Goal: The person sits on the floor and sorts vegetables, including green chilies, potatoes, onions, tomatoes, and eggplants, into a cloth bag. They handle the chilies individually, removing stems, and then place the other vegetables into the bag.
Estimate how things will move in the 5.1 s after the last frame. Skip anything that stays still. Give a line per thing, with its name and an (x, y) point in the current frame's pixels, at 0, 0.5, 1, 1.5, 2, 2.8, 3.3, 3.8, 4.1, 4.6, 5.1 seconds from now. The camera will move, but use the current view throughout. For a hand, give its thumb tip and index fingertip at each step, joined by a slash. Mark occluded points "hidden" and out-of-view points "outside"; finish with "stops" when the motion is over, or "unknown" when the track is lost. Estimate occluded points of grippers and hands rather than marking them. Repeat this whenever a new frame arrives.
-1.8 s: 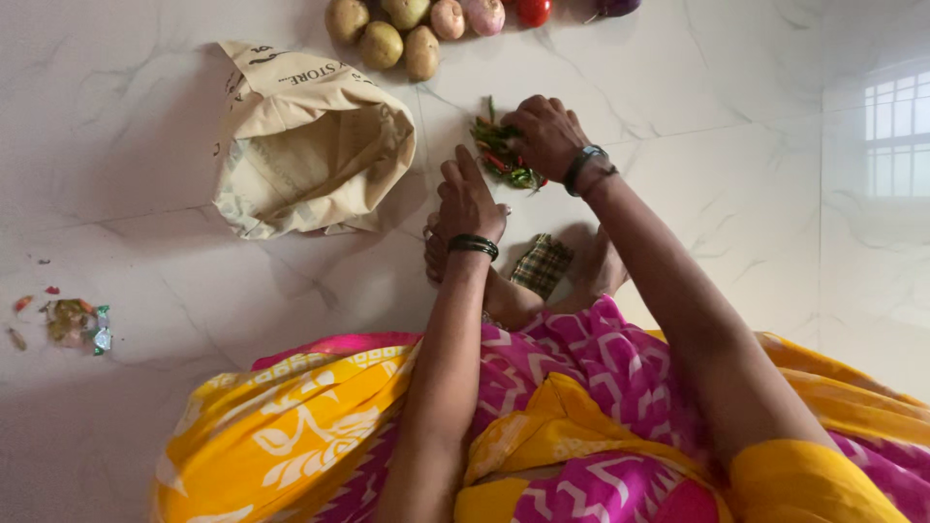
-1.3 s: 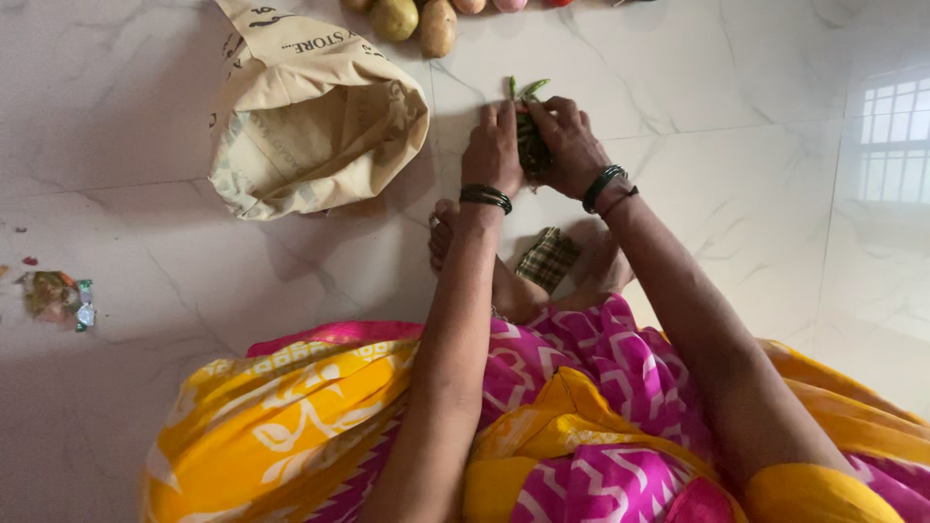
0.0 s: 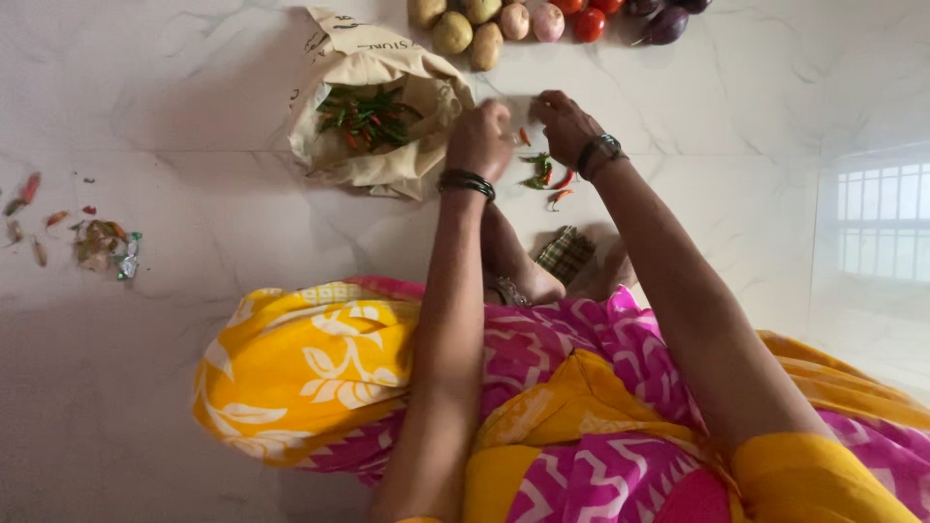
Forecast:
cream cloth bag: (375, 109) (375, 109) (375, 109) (375, 109) (375, 109) (390, 102) (396, 88) (374, 76) stops
small bunch of green chilies: (545, 171) (560, 155) (568, 156) (491, 114) (398, 135) hidden hidden hidden hidden hidden hidden
handful of potatoes: (469, 39) (469, 39) (469, 39) (469, 39) (469, 39) hidden hidden (455, 3) (503, 102) (498, 109) (504, 125)
handful of potatoes: (443, 9) hidden hidden hidden hidden hidden hidden hidden outside outside (377, 89)
left hand: (501, 131)/(498, 109) (539, 159)/(539, 107) (551, 154)/(560, 125) (478, 126)/(481, 104) (412, 149)/(396, 113) (329, 94)/(317, 66) (339, 73)/(310, 36) (500, 49)/(489, 11) outside outside (367, 101)/(363, 57)
right hand: (550, 132)/(533, 112) (587, 169)/(608, 103) (565, 166)/(569, 146) (488, 135)/(488, 114) (536, 189)/(527, 179) (482, 79)/(496, 53) unknown

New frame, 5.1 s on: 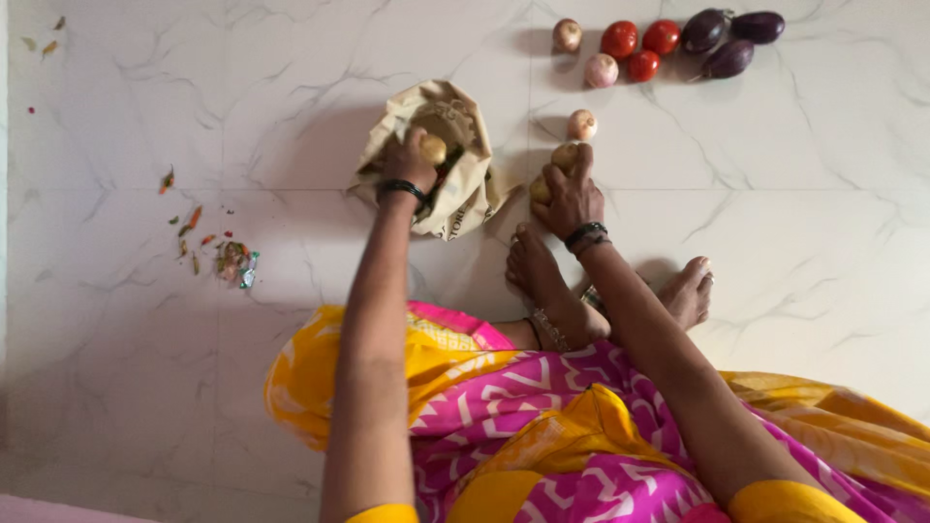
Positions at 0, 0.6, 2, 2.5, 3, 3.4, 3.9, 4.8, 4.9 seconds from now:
handful of potatoes: (555, 171) (503, 170) (427, 146) (427, 146) (427, 146) (427, 146) hidden hidden hidden
handful of potatoes: (429, 150) hidden (404, 136) stops
small peach-colored onion: (581, 125) (581, 125) hidden (525, 119) (471, 166) (438, 195) stops
pink onion: (602, 70) (602, 70) (549, 23) (460, 123) (464, 133) stops
brown onion: (567, 35) (567, 35) outside (468, 119) hidden hidden hidden hidden hidden
red tomato: (619, 39) (619, 39) (619, 39) (619, 39) (619, 39) (589, 14) (530, 39) (433, 79) (432, 84)
red tomato: (661, 38) (661, 38) (661, 38) (661, 38) (661, 38) (649, 15) (562, 50) (433, 102) (433, 102)
red tomato: (642, 65) (642, 65) (642, 65) (642, 65) (642, 65) (624, 45) (594, 109) (458, 162) (458, 162)
left hand: (424, 159)/(420, 123) (417, 121)/(411, 134) (554, 40)/outside (474, 125)/(473, 119) (446, 90)/(441, 74) (605, 36)/outside (581, 91)/(582, 75) (460, 125)/(445, 78) (464, 113)/(446, 81)
right hand: (539, 202)/(546, 170) (503, 160)/(502, 142) (552, 97)/(560, 76) (548, 102)/(540, 88) (524, 126)/(536, 97) (605, 58)/(631, 5) (577, 123)/(598, 92) (497, 155)/(495, 123) (558, 140)/(565, 99)

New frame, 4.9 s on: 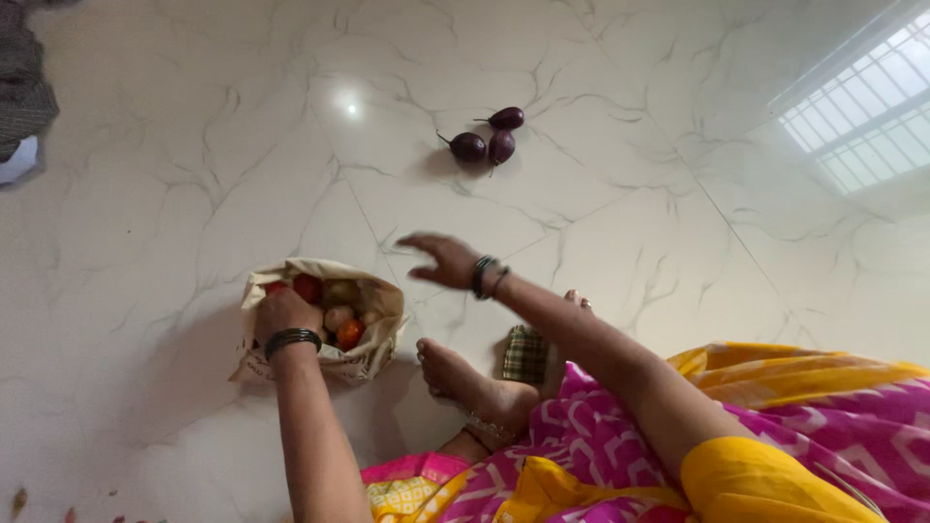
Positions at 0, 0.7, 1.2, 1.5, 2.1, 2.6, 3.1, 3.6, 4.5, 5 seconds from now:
cream cloth bag: (323, 320) (323, 320) (323, 320) (323, 320) (319, 324) (246, 333) (285, 345) (312, 354) (300, 343) (286, 337)
red tomato: (276, 291) (253, 315) (253, 315) (253, 315) hidden hidden hidden hidden hidden hidden
purple eggplant: (466, 147) (445, 165) (436, 235) (316, 293) (306, 313) hidden hidden hidden hidden hidden
purple eggplant: (501, 147) (470, 137) (440, 265) (317, 345) (216, 425) (216, 425) hidden hidden hidden hidden
purple eggplant: (506, 119) (481, 119) (461, 221) (354, 269) (335, 288) hidden hidden hidden hidden hidden
left hand: (317, 301)/(288, 282) (439, 180)/(442, 154) (435, 228)/(436, 212) (312, 290)/(311, 282) (283, 319)/(250, 309) (243, 379)/(221, 371) (325, 370)/(314, 371) (279, 355)/(234, 394) (238, 359)/(228, 366) (375, 336)/(351, 332)
right hand: (413, 276)/(400, 243) (474, 169)/(470, 132) (456, 258)/(450, 227) (377, 323)/(351, 291) (383, 296)/(388, 275) (286, 258)/(281, 248) (346, 313)/(324, 285) (336, 342)/(315, 332) (323, 356)/(293, 320) (341, 273)/(323, 263)

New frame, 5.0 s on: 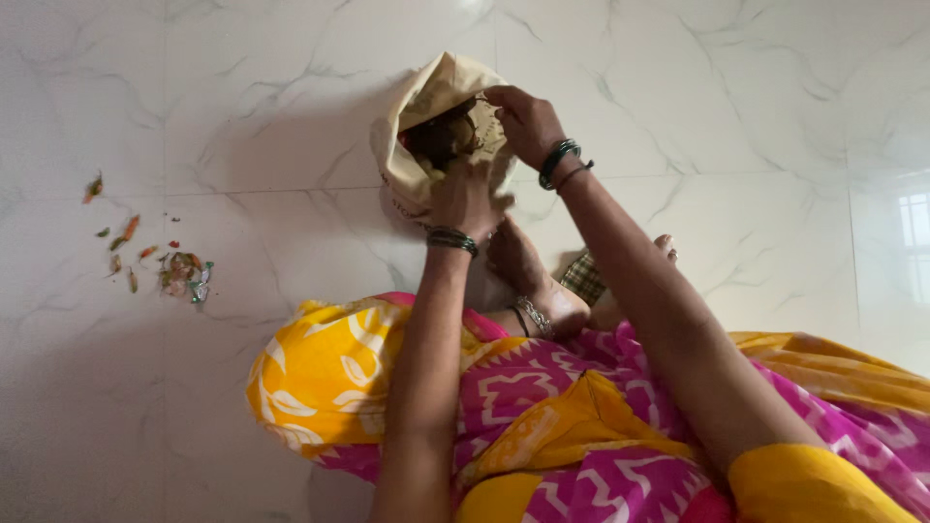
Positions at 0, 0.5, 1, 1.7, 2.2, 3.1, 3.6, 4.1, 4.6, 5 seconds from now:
cream cloth bag: (443, 138) (453, 173) stops
purple eggplant: hidden hidden hidden hidden (751, 220) (654, 203) (732, 206) (702, 221) (705, 227) (702, 229)
small green checked cloth: (584, 276) (574, 258) (636, 224) (638, 235) (640, 243) (664, 194) (678, 168) (644, 189) (638, 200) (637, 204)
left hand: (507, 190)/(482, 174) (455, 154)/(449, 144) (450, 161)/(448, 146) (484, 164)/(470, 132) (664, 180)/(657, 195) (576, 152)/(586, 155) (649, 322)/(642, 291) (657, 335)/(643, 308) (646, 326)/(635, 297) (655, 340)/(638, 307)
right hand: (501, 109)/(489, 89) (573, 265)/(579, 238) (655, 214)/(636, 192) (635, 302)/(676, 252) (646, 223)/(664, 183) (607, 182)/(613, 165) (704, 173)/(683, 174) (673, 190)/(648, 193) (672, 191)/(649, 199) (670, 197)/(648, 203)

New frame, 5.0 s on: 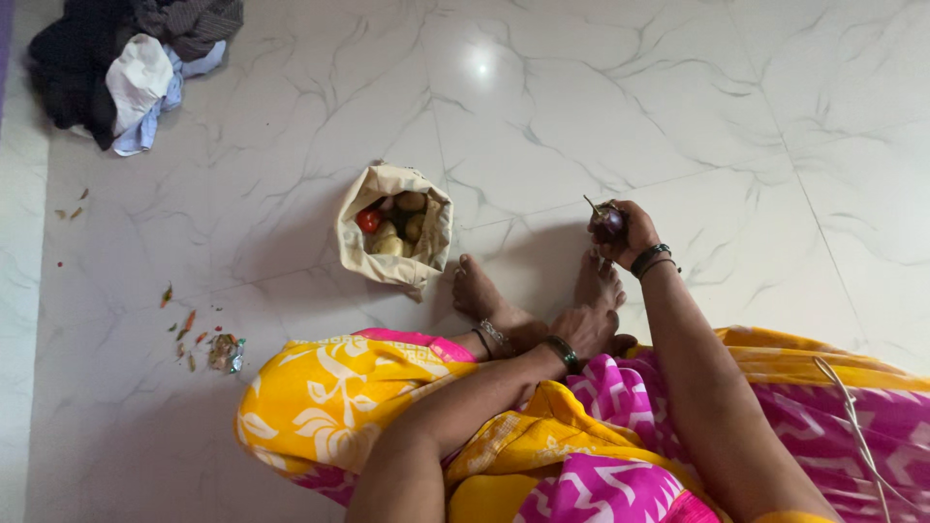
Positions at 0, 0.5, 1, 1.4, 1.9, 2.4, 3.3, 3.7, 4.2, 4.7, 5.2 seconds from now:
purple eggplant: (607, 222) (607, 225) (658, 200) (663, 203) (658, 208) (654, 208) (613, 209) (618, 211) stops
left hand: (633, 337)/(615, 309) (626, 346)/(608, 312) (626, 349)/(621, 299) (630, 356)/(621, 309) (623, 342)/(628, 300) (607, 322)/(610, 298) (600, 328)/(600, 323) (606, 332)/(598, 321) (598, 326)/(596, 318) (601, 328)/(600, 321) (620, 339)/(614, 323)
right hand: (618, 202)/(601, 212) (618, 204)/(603, 212) (677, 183)/(655, 184) (678, 184)/(658, 187) (674, 190)/(655, 191) (672, 190)/(650, 193) (619, 190)/(619, 190) (629, 188)/(623, 189) stops

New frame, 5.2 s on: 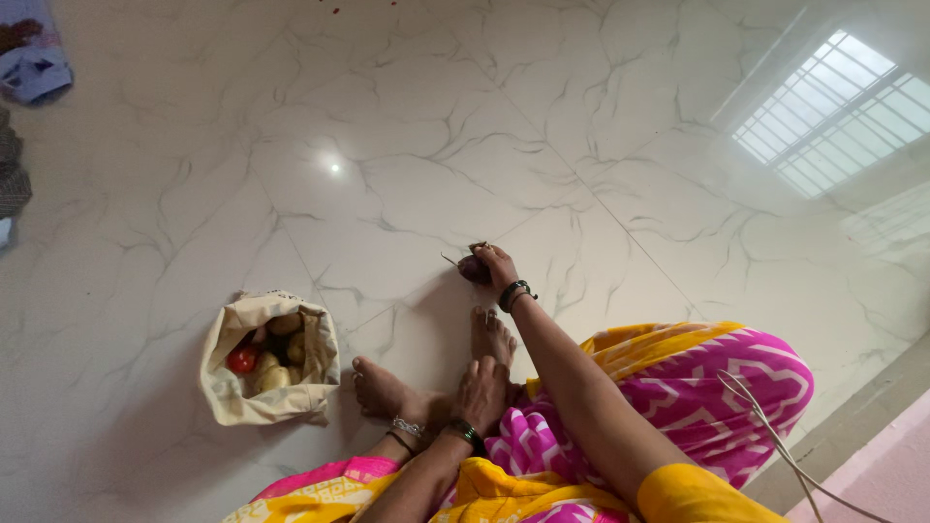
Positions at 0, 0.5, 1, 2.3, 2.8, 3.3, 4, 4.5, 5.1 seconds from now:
purple eggplant: (474, 267) (475, 273) (483, 269) (477, 264) (475, 266) (472, 267) (465, 258) (411, 266) (436, 251)
small green checked cloth: hidden hidden (494, 248) (482, 243) (479, 244) (477, 244) (466, 240) (404, 245) (434, 229)
left hand: (513, 386)/(503, 373) (412, 387)/(354, 360) (419, 395)/(371, 396) (412, 379)/(380, 385) (415, 401)/(357, 405) (416, 400)/(363, 372) (449, 386)/(424, 362) (305, 353)/(335, 333) (469, 384)/(461, 373)
right hand: (478, 248)/(474, 249) (479, 249)/(480, 251) (489, 243)/(486, 243) (482, 244)/(473, 245) (480, 245)/(471, 246) (478, 242)/(471, 244) (471, 237)/(465, 239) (412, 242)/(402, 252) (441, 224)/(430, 232)

